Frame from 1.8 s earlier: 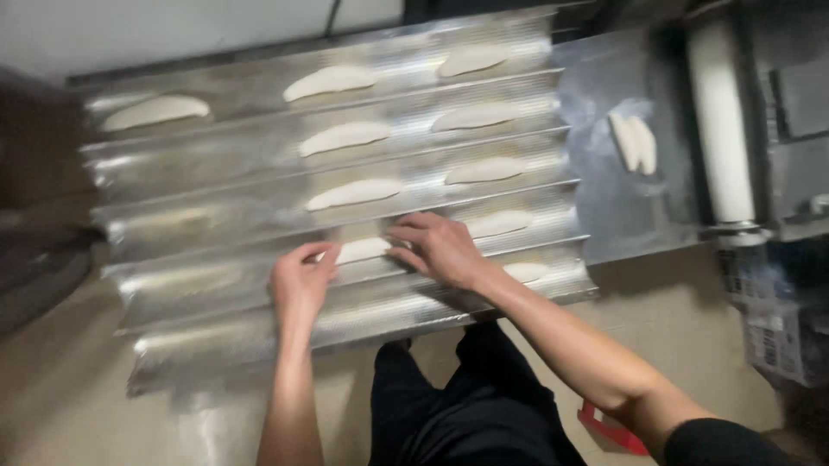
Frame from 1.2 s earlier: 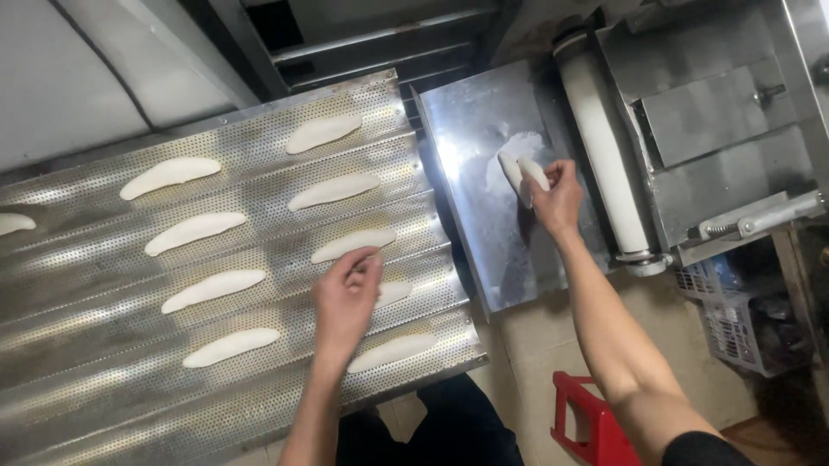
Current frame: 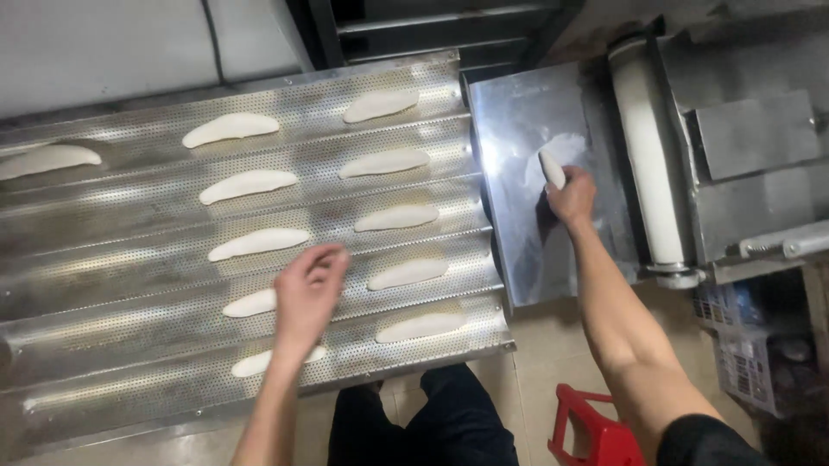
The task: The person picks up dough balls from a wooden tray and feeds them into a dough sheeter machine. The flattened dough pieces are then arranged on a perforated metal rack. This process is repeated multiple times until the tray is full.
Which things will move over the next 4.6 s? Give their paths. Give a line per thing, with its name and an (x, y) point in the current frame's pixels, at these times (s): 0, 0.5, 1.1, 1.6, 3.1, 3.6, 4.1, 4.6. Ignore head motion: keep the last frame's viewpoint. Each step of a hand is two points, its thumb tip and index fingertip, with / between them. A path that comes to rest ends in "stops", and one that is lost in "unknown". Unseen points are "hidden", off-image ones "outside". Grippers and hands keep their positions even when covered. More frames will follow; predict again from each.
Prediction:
shaped dough log: (552, 170) (266, 206) (50, 208) hidden hidden hidden hidden hidden
left hand: (343, 260)/(338, 250) (233, 198)/(239, 186) outside (734, 356)/(727, 347) outside outside outside outside
right hand: (548, 181)/(563, 170) (273, 214)/(268, 190) (151, 194)/(152, 176) (793, 316)/(801, 297) outside outside outside outside

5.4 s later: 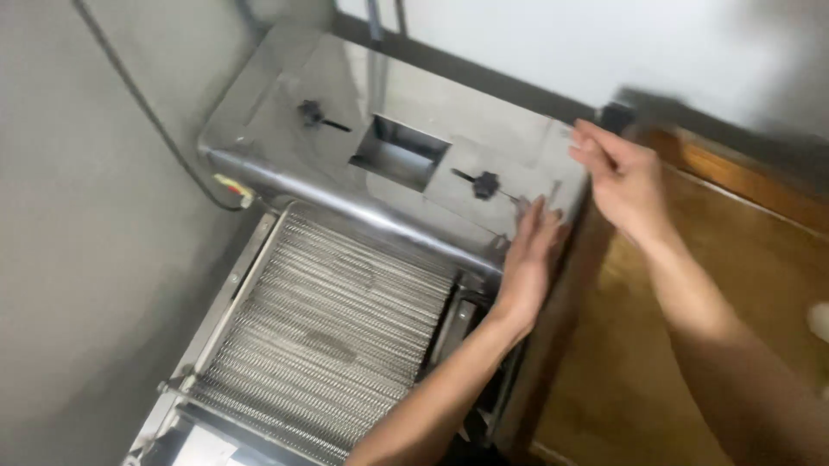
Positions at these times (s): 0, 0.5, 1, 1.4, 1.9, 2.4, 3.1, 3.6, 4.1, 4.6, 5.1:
round dough ball: outside outside outside (775, 234) (401, 169) hidden hidden hidden hidden hidden hidden
round dough ball: outside outside outside outside (407, 241) hidden hidden hidden hidden hidden hidden
round dough ball: hidden hidden hidden (711, 312) (425, 276) (438, 236) hidden hidden hidden hidden hidden
left hand: (552, 207)/(543, 191) (818, 329)/(783, 302) outside (782, 307)/(761, 274) (391, 230)/(419, 223) (378, 220)/(430, 200) (364, 302)/(408, 271) outside outside outside outside
right hand: (584, 144)/(577, 122) outside outside (799, 225)/(770, 210) (403, 143)/(401, 124) (392, 151)/(390, 135) (499, 158)/(493, 139) outside outside outside outside

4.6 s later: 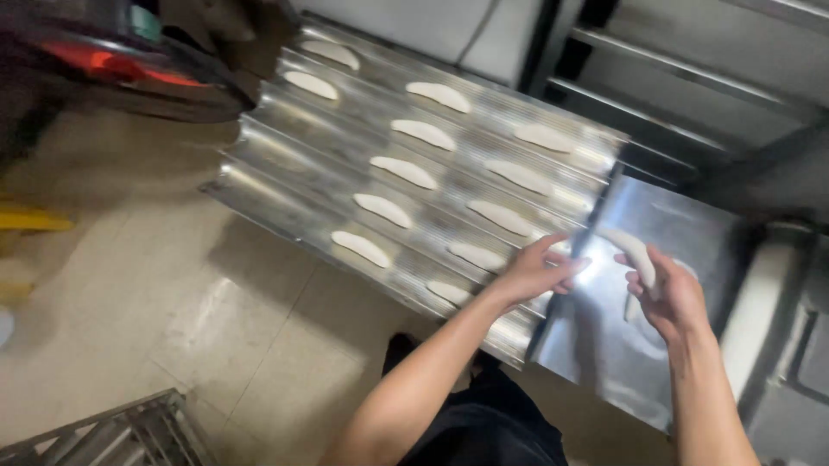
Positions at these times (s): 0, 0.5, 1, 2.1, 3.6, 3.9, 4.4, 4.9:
shaped dough log: (631, 252) (307, 126) (310, 112) stops
shaped dough log: hidden hidden (684, 263) (296, 153) stops
shaped dough log: hidden hidden hidden hidden (344, 207) (269, 178) (269, 178) hidden
left hand: (587, 261)/(572, 235) (290, 113)/(298, 112) (298, 107)/(294, 99) (292, 144)/(294, 146) (331, 195)/(337, 196) (265, 164)/(266, 162) (211, 230)/(217, 227) outside
right hand: (647, 248)/(632, 253) (317, 133)/(320, 122) (602, 223)/(605, 220) (304, 168)/(309, 158) (343, 215)/(349, 203) (280, 196)/(283, 182) (308, 213)/(299, 198) (104, 426)/(111, 418)

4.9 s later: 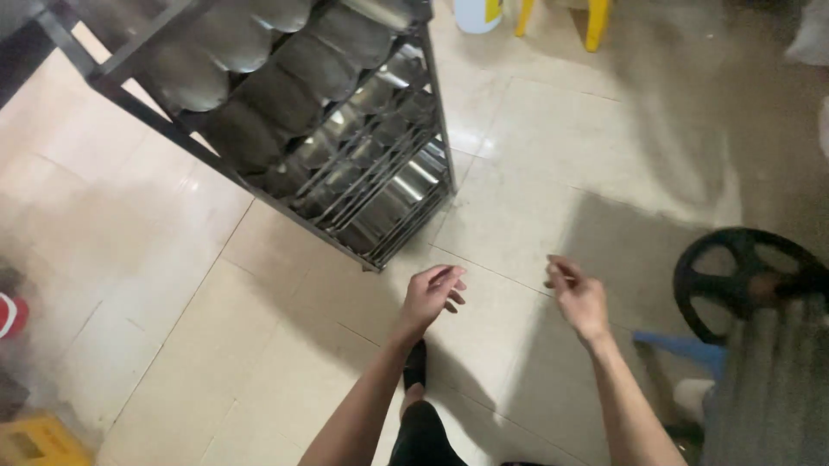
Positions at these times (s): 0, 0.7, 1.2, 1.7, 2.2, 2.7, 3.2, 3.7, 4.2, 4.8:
perforated metal baguette tray: (291, 104) (308, 95) (342, 124) outside outside outside outside stops
left hand: (460, 270)/(466, 277) (295, 235)/(307, 237) (250, 194)/(271, 198) (475, 352)/(504, 326) outside/(821, 410) outside outside outside outside outside
right hand: (553, 269)/(548, 261) (387, 130)/(383, 134) (447, 165)/(445, 165) outside outside outside outside outside outside outside

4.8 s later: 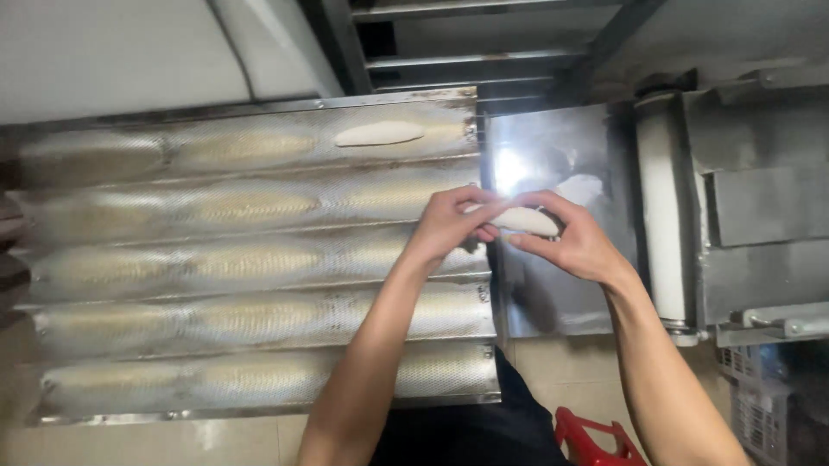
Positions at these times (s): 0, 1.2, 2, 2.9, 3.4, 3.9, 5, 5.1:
shaped dough log: (521, 220) (391, 191) (391, 191) hidden hidden hidden hidden hidden
shaped dough log: hidden (465, 265) (486, 313) hidden hidden hidden hidden hidden
left hand: (502, 206)/(498, 199) (456, 258)/(452, 247) (808, 413)/(798, 390) outside outside outside outside outside
right hand: (513, 239)/(513, 202) (482, 273)/(469, 249) outside outside outside outside outside outside

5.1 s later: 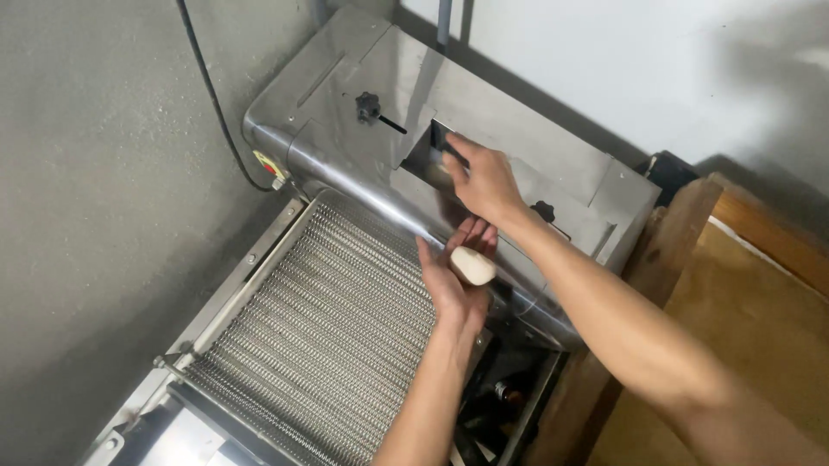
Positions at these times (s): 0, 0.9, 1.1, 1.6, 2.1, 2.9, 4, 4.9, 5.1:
round dough ball: outside outside outside outside outside (467, 207) hidden hidden hidden
round dough ball: hidden hidden hidden hidden outside (468, 250) hidden hidden hidden
left hand: (415, 232)/(473, 216) outside/(814, 291) outside outside outside (442, 199)/(461, 201) (415, 335)/(464, 316) outside outside
right hand: (448, 161)/(448, 144) outside outside outside outside (458, 217)/(463, 186) (577, 232)/(565, 216) outside outside

